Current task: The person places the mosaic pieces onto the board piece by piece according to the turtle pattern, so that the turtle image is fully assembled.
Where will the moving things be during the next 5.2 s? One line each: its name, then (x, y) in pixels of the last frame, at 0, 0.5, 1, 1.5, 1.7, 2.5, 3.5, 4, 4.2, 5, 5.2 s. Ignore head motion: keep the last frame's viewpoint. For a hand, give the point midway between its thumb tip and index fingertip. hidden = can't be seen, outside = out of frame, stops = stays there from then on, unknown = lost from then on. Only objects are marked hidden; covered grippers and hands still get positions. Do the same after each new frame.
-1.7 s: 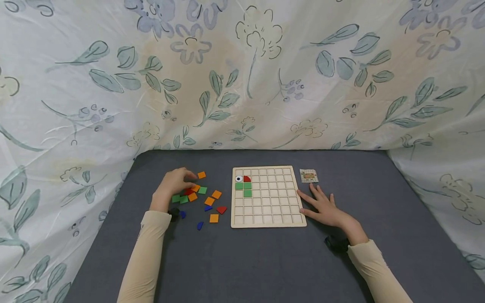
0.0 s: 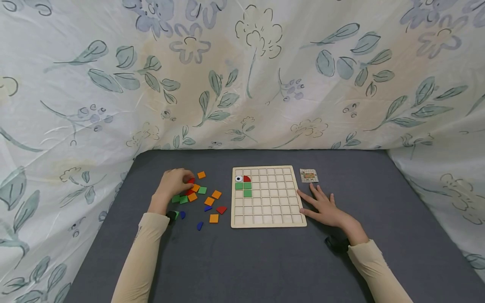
red quarter-circle tile: (191, 180) (207, 179) (223, 180) (237, 181) (242, 182) (255, 183) stops
left hand: (195, 182) (210, 182) (227, 182) (241, 184) (247, 184) (260, 186) (259, 186) (250, 183) (243, 182) (219, 185) (213, 186)

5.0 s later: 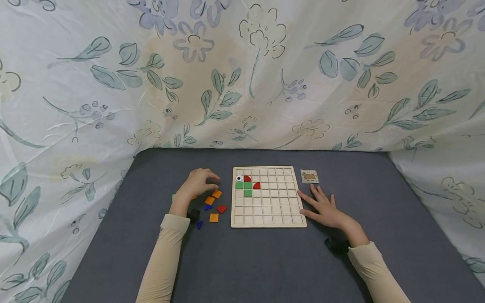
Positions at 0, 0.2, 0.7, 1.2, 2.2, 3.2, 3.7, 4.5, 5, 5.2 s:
green square tile: (202, 189) (202, 189) (202, 189) (203, 190) (223, 186) (253, 184) (261, 185) (265, 186) stops
left hand: (220, 184) (214, 185) (207, 187) (203, 191) (224, 188) (253, 186) (262, 187) (266, 187) (264, 187) (262, 185)

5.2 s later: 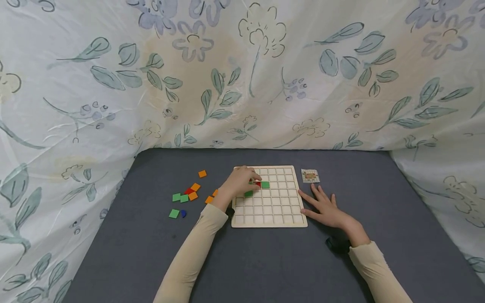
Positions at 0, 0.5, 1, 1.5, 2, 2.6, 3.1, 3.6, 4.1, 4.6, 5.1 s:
orange square tile: (202, 174) (202, 174) (202, 174) (202, 174) (202, 174) (203, 175) (207, 176) (216, 178) (233, 182) (248, 186) (256, 190)
left hand: (263, 185) (247, 180) (223, 177) (207, 175) (202, 175) (203, 178) (208, 178) (217, 180) (234, 184) (249, 188) (258, 191)

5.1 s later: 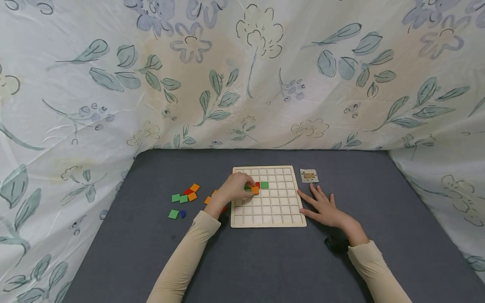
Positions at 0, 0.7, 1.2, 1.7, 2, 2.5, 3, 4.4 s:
orange square tile: (214, 193) (214, 193) (214, 193) (216, 193) (216, 193) (217, 194) (217, 193) (226, 189)
left hand: (256, 191) (258, 194) (257, 193) (244, 191) (232, 187) (221, 192) (218, 194) (230, 190)

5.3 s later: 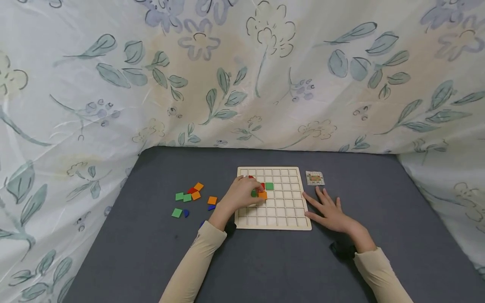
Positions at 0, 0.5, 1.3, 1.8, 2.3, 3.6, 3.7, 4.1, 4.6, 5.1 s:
left hand: (265, 198) (267, 194) (274, 195) (272, 195) (265, 192) (219, 186) (216, 186) (207, 185) stops

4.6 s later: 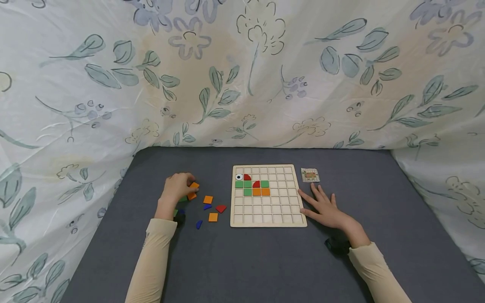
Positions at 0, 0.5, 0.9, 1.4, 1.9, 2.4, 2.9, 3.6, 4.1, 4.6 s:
orange square tile: (194, 186) (198, 184) (206, 181) (221, 180) (236, 180) (247, 181) (263, 182) (272, 183) stops
left hand: (197, 185) (199, 185) (209, 183) (224, 182) (239, 182) (251, 183) (266, 183) (276, 184) stops

